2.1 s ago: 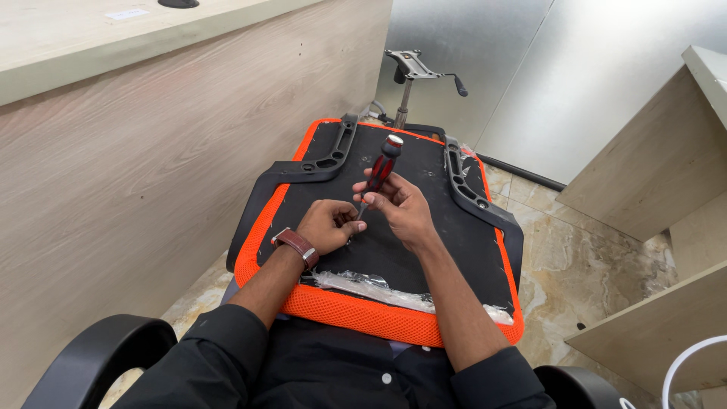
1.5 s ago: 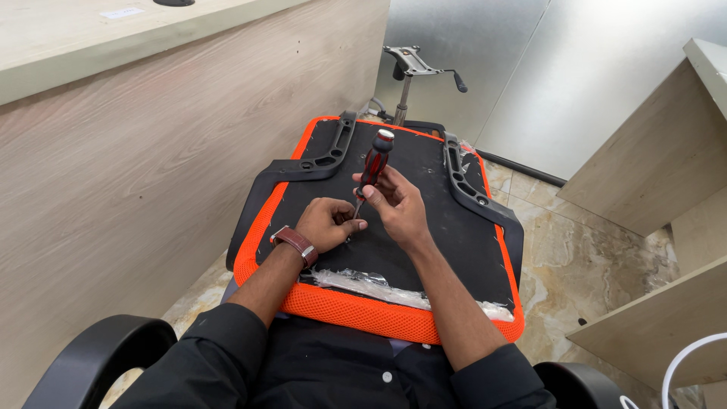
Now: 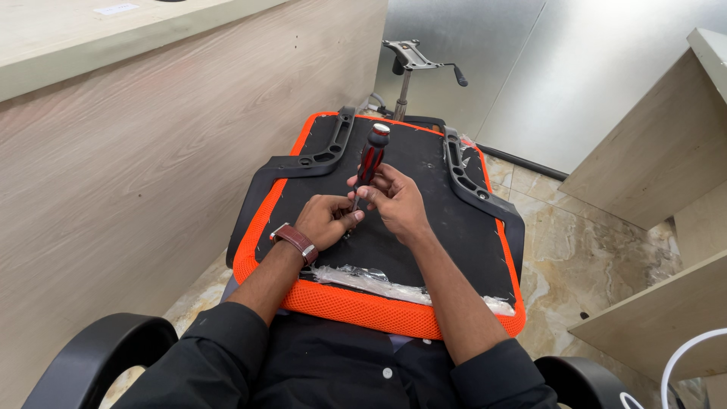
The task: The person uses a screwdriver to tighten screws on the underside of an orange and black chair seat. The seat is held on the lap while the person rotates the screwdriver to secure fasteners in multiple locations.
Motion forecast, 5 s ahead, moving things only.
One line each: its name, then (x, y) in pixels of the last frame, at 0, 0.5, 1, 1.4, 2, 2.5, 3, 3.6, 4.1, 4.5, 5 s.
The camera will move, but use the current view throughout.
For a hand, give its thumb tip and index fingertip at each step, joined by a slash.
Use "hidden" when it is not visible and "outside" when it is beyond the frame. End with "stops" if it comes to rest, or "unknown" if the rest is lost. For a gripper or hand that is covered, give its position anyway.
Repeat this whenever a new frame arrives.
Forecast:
red and black screwdriver: (367, 169) (367, 169) (358, 170) (364, 170) (430, 181) (387, 166) (368, 164) (366, 163) (424, 193) (413, 193) (390, 178)
orange and black chair seat: (381, 216) (381, 216) (381, 216) (382, 215) (381, 212) (357, 206) (341, 206) (308, 214) (290, 213) (289, 209) (297, 207)
left hand: (363, 215)/(354, 222) (363, 214)/(355, 221) (359, 222)/(351, 224) (365, 220)/(359, 220) (361, 229)/(363, 227) (335, 231)/(335, 229) (321, 232)/(320, 232) (308, 245)/(318, 240) (345, 252)/(345, 251) (357, 243)/(366, 240) (354, 242)/(360, 230)
right hand: (360, 189)/(359, 167) (359, 189)/(354, 171) (353, 192)/(348, 172) (357, 190)/(353, 171) (416, 189)/(418, 175) (376, 178)/(377, 164) (357, 176)/(359, 162) (357, 184)/(357, 160) (399, 208)/(416, 187) (391, 206)/(404, 184) (373, 188)/(382, 172)

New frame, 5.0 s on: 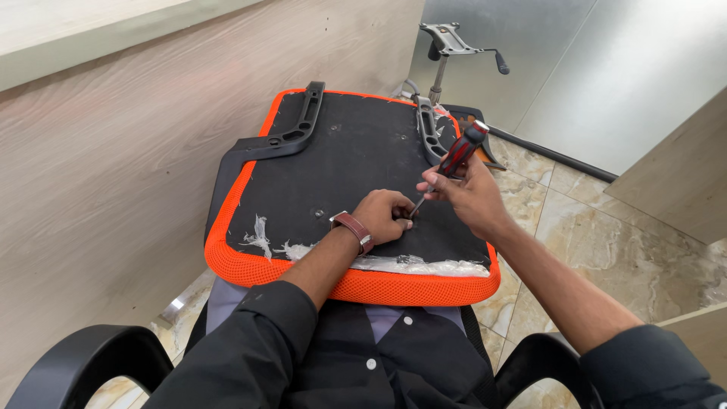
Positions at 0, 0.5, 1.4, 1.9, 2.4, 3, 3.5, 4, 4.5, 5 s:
red and black screwdriver: (450, 165) (450, 170) (473, 173) (473, 176) (462, 177) (458, 172) (460, 171) (450, 162) stops
orange and black chair seat: (356, 191) (352, 193) (371, 195) (367, 197) (362, 201) (351, 200) stops
left hand: (409, 225)/(413, 215) (407, 221)/(411, 213) (428, 238)/(427, 230) (421, 234)/(417, 229) (417, 237)/(411, 233) (408, 230)/(410, 222) (409, 225)/(414, 220) (414, 222)/(416, 219) (420, 231)/(417, 221) (418, 229)/(418, 222)
right hand: (434, 173)/(441, 160) (433, 180)/(444, 159) (459, 186)/(465, 172) (459, 185)/(463, 176) (448, 188)/(454, 178) (443, 183)/(445, 172) (441, 182)/(448, 169) (431, 184)/(437, 163) (435, 180)/(438, 154) (439, 176)/(443, 158)

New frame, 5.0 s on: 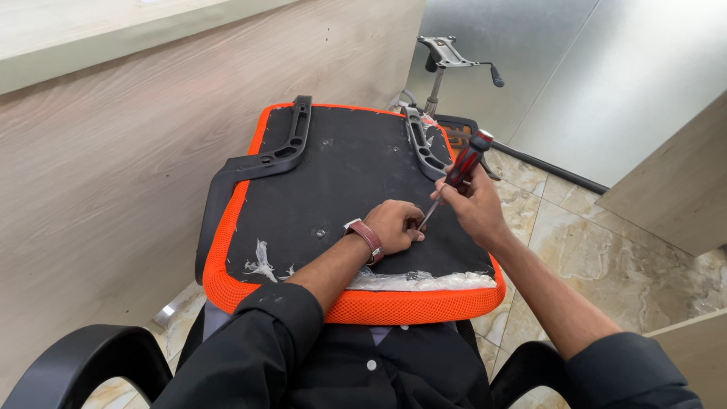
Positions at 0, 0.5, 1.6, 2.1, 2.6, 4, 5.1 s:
right hand: (443, 186)/(448, 168) (437, 188)/(447, 172) (440, 189)/(446, 173) (440, 191)/(444, 174) (438, 193)/(441, 175) (435, 156)/(442, 175) (432, 198)/(432, 168)

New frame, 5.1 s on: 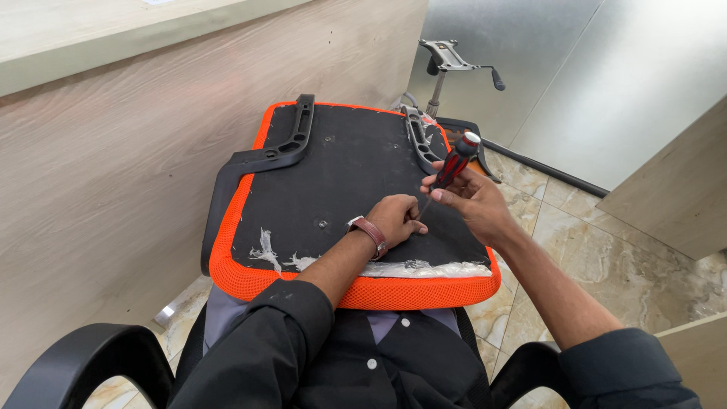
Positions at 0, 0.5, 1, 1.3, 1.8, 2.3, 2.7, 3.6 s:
red and black screwdriver: (448, 173) (452, 167) (454, 163) (457, 158) (458, 162) (456, 165) (454, 164) (459, 170)
right hand: (435, 197)/(435, 167) (431, 188)/(438, 171) (436, 180)/(440, 166) (439, 178)/(443, 170) (437, 181)/(448, 178) (440, 182)/(446, 173) (435, 184)/(441, 171) (434, 192)/(434, 178)

